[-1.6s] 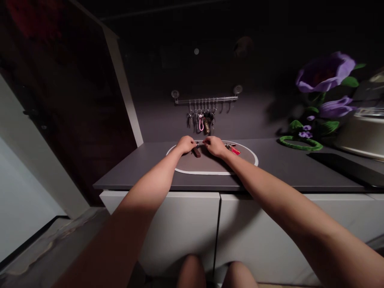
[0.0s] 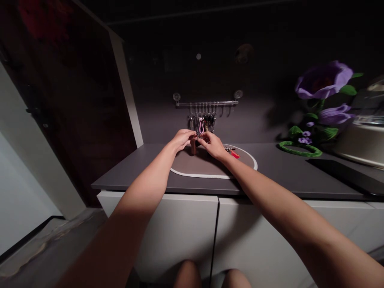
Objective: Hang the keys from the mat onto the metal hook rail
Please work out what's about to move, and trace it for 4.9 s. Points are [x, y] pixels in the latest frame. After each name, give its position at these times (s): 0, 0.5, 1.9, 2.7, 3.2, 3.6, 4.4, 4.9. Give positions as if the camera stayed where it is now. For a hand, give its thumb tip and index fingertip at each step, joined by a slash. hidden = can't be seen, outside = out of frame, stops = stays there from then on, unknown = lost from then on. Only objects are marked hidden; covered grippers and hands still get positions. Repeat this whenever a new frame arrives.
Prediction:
keys with brown leather fob: [195, 145] [197, 144] [215, 132] [216, 120] [216, 121] stops
left hand: [197, 133]/[196, 134] [196, 132]/[196, 133] [204, 136]/[205, 136] [203, 136]/[205, 137] [204, 137]/[206, 137] [204, 137]/[206, 138] [209, 142]/[208, 142] [215, 155]/[217, 149]
right hand: [198, 139]/[199, 137] [203, 136]/[202, 137] [221, 123]/[222, 124] [222, 109]/[222, 109] [221, 110]/[222, 109] [222, 113]/[222, 113] [223, 121]/[225, 117] [222, 136]/[222, 134]

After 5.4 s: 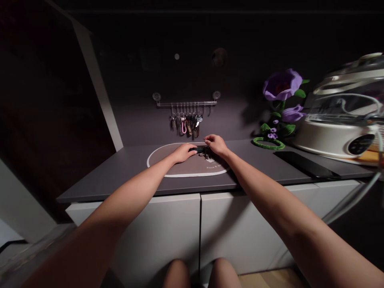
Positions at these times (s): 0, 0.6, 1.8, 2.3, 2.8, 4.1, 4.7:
black car key with braided loop: [202, 151] [197, 147] [190, 139] [192, 137] [195, 136] [208, 130] [208, 120]
left hand: [197, 153]/[200, 149] [189, 137]/[190, 139] [180, 127]/[183, 129] [182, 127]/[186, 129] [180, 127]/[184, 128] [196, 142]/[196, 146] [195, 141]/[194, 147]
right hand: [204, 142]/[204, 140] [201, 143]/[201, 143] [198, 138]/[197, 139] [199, 136]/[201, 135] [203, 131]/[202, 133] [212, 115]/[212, 119] [211, 107]/[210, 110]

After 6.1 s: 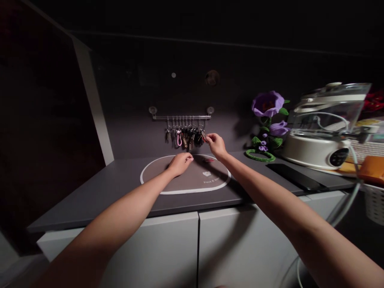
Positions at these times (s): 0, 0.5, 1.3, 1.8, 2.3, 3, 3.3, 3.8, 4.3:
key with red tag: [209, 160] [209, 160] [202, 161] [203, 157] [206, 145] [211, 128] [209, 130] [208, 134] [209, 137]
right hand: [206, 137]/[205, 137] [205, 159]/[204, 158] [202, 160]/[202, 161] [201, 155]/[202, 155] [205, 142]/[207, 143] [211, 122]/[211, 122] [209, 125]/[209, 125] [209, 130]/[208, 131] [204, 144]/[205, 134]

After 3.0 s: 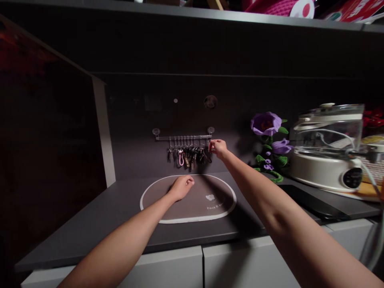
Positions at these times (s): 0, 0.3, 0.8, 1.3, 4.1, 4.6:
key with red tag: [211, 148] [210, 150] [209, 153] [210, 158] hidden hidden
keychain with pink loop: [181, 158] [181, 158] [181, 158] [181, 158] [186, 151] [176, 166]
keys with beige charm: [187, 160] [187, 160] [187, 160] [187, 160] [189, 156] [182, 167]
right hand: [211, 141]/[211, 142] [209, 144]/[210, 144] [209, 149]/[209, 150] [205, 165]/[206, 154] unknown

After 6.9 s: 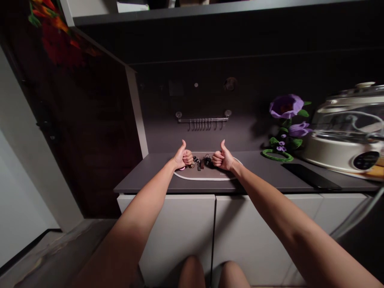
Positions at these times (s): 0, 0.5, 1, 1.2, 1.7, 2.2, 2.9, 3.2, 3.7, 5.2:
small silver keys: [176, 163] [176, 163] [176, 163] [176, 163] [176, 163] [176, 162] [179, 155] [181, 153] [185, 144] [190, 134]
left hand: [182, 139]/[183, 155] [184, 144]/[181, 149] [178, 155]/[180, 155] [178, 157]/[181, 156] [177, 161]/[181, 161] [179, 157]/[180, 157] [181, 151]/[180, 150] [182, 151]/[181, 150] [180, 150]/[180, 152] [178, 150]/[179, 153]
right hand: [224, 140]/[223, 156] [197, 141]/[197, 146] [186, 154]/[185, 155] [186, 155]/[185, 156] [186, 156]/[185, 157] [185, 157]/[184, 157] [181, 152]/[182, 152] [182, 152]/[184, 151] [186, 139]/[189, 141] [192, 132]/[191, 131]

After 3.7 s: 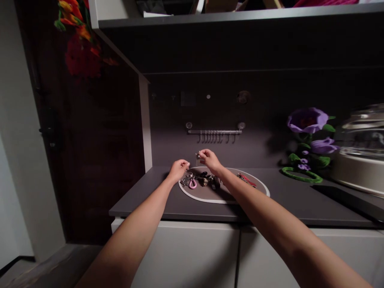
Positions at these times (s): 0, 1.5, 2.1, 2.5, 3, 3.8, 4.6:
small silver keys: [197, 158] [200, 146] stops
left hand: [190, 164]/[190, 166] [187, 165]/[188, 168] [188, 167]/[189, 168] [187, 171]/[189, 171] [188, 172]/[188, 174] [188, 163]/[188, 166] [188, 161]/[188, 162]
right hand: [198, 152]/[200, 154] [202, 145]/[202, 143] [200, 152]/[200, 150] [197, 168]/[195, 166] [194, 173]/[193, 173] [194, 171]/[192, 171] [192, 165]/[191, 166]

